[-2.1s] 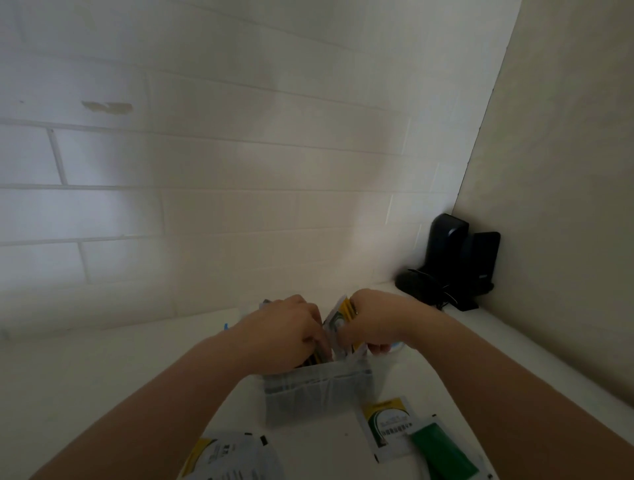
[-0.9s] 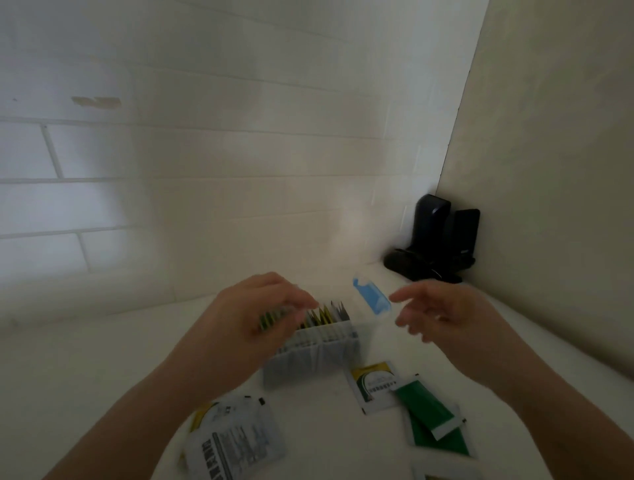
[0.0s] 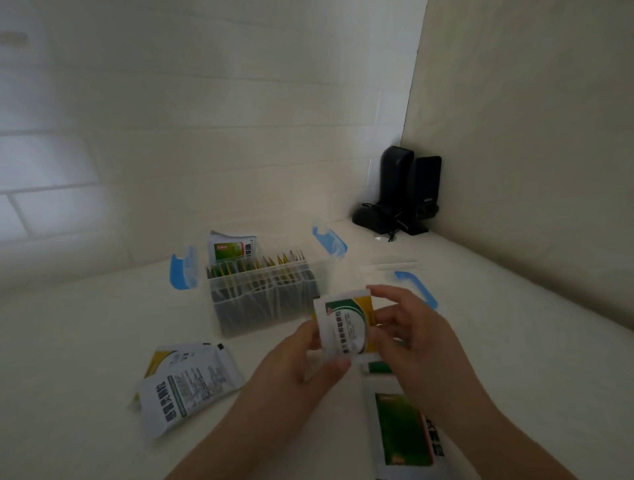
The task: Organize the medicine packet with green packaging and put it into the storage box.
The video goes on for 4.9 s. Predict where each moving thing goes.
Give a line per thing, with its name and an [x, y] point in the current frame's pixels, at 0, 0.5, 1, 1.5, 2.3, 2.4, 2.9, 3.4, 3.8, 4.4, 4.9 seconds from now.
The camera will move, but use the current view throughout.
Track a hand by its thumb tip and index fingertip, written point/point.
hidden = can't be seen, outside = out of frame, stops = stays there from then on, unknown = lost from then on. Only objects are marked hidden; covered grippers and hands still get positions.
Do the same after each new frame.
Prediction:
small yellow, white and green medicine packet: [346, 324] [301, 320] [311, 341] [315, 328] [290, 327] [288, 325] [326, 369] [330, 348] [336, 361] [325, 330] [347, 333]
small yellow, white and green medicine packet: [376, 365] [381, 356] [358, 313] [315, 328] [289, 328] [288, 325] [325, 369] [329, 348] [335, 361] [324, 330] [346, 334]
small yellow, white and green medicine packet: [338, 325] [338, 325] hidden hidden [341, 367] [343, 366] [332, 360] [331, 350] [336, 363] [325, 329] [348, 333]
left hand: [349, 352]/[344, 320] [288, 313]/[290, 315] [285, 326]/[306, 327] [300, 313]/[304, 313] [272, 305]/[286, 284] [269, 303]/[282, 283] [302, 310]/[323, 354] [322, 337]/[323, 326] [332, 350]/[341, 338] [317, 312]/[317, 323] [326, 321]/[328, 334]
right hand: [363, 322]/[360, 290] [345, 366]/[347, 330] [390, 293]/[385, 309] [340, 348]/[345, 352] [324, 380]/[315, 341] [334, 366]/[318, 347] [335, 367]/[340, 378] [334, 367]/[326, 346] [330, 367]/[340, 363] [320, 362]/[315, 323] [330, 352]/[321, 322]

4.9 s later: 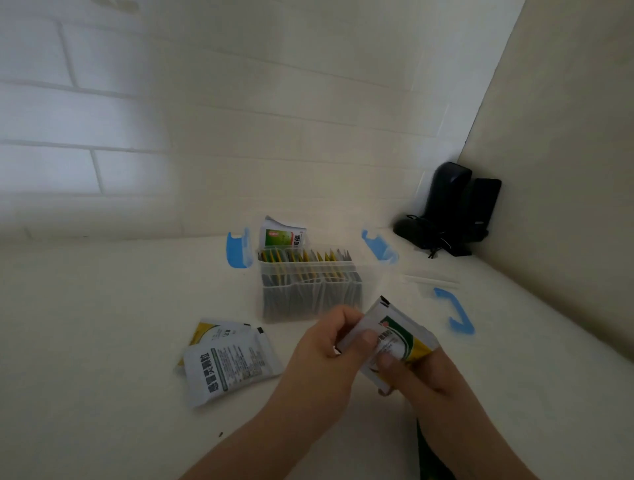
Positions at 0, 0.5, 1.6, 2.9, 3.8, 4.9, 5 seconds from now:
small yellow, white and green medicine packet: [390, 343] [396, 341] [408, 342] [361, 216] [346, 257] hidden hidden
small yellow, white and green medicine packet: [390, 343] [396, 341] [408, 342] [361, 216] [346, 257] hidden hidden
small yellow, white and green medicine packet: [390, 343] [396, 341] [408, 342] [361, 216] [346, 257] hidden hidden
small yellow, white and green medicine packet: [208, 334] hidden [372, 317] [360, 210] [342, 251] hidden hidden
large white and green medicine packet: [231, 364] [231, 364] [231, 364] [231, 364] [231, 364] [307, 363] [311, 356]
large white and green medicine packet: [432, 457] [432, 457] [432, 457] hidden hidden [446, 460] [430, 453]
left hand: [377, 327]/[377, 340] [225, 309]/[224, 300] [354, 322]/[339, 313] [342, 256]/[361, 264] [315, 243]/[350, 249] [308, 404]/[304, 316] [315, 397]/[313, 325]
right hand: [379, 359]/[371, 327] [387, 350]/[375, 334] [395, 343]/[389, 309] [354, 205]/[367, 207] [342, 259]/[352, 240] outside/[407, 389] [410, 466]/[392, 383]

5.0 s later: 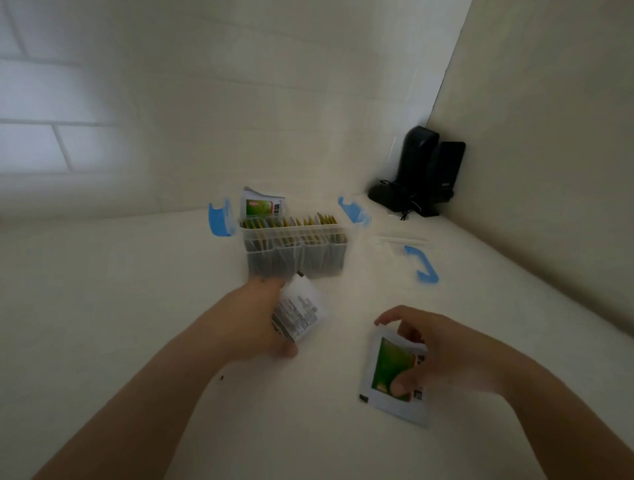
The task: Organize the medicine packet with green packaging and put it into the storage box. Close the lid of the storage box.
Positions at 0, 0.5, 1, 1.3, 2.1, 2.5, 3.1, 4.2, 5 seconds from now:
large white and green medicine packet: [296, 309] [332, 328] [330, 303] [328, 297] [337, 146] [311, 202] [317, 212] stops
large white and green medicine packet: [397, 373] [327, 313] [325, 300] [328, 295] [336, 145] [311, 201] [317, 212] stops
clear box lid with blue handle: [408, 263] [408, 263] [408, 263] [408, 263] [408, 263] [411, 263] [415, 262] [289, 208] [304, 232]
left hand: [303, 343]/[297, 285] [314, 304]/[336, 297] [327, 304]/[315, 259] [333, 294]/[326, 277] [297, 238]/[303, 220] [291, 217]/[302, 220] [241, 208]/[238, 187] [216, 199]/[236, 203] [235, 227]/[217, 213]
right hand: [382, 387]/[367, 326] [346, 295]/[340, 288] [363, 276]/[342, 273] [312, 313]/[336, 258] [338, 167]/[345, 140] [308, 201]/[314, 179] [407, 259]/[438, 251] [328, 224]/[301, 205] [364, 229]/[352, 231]

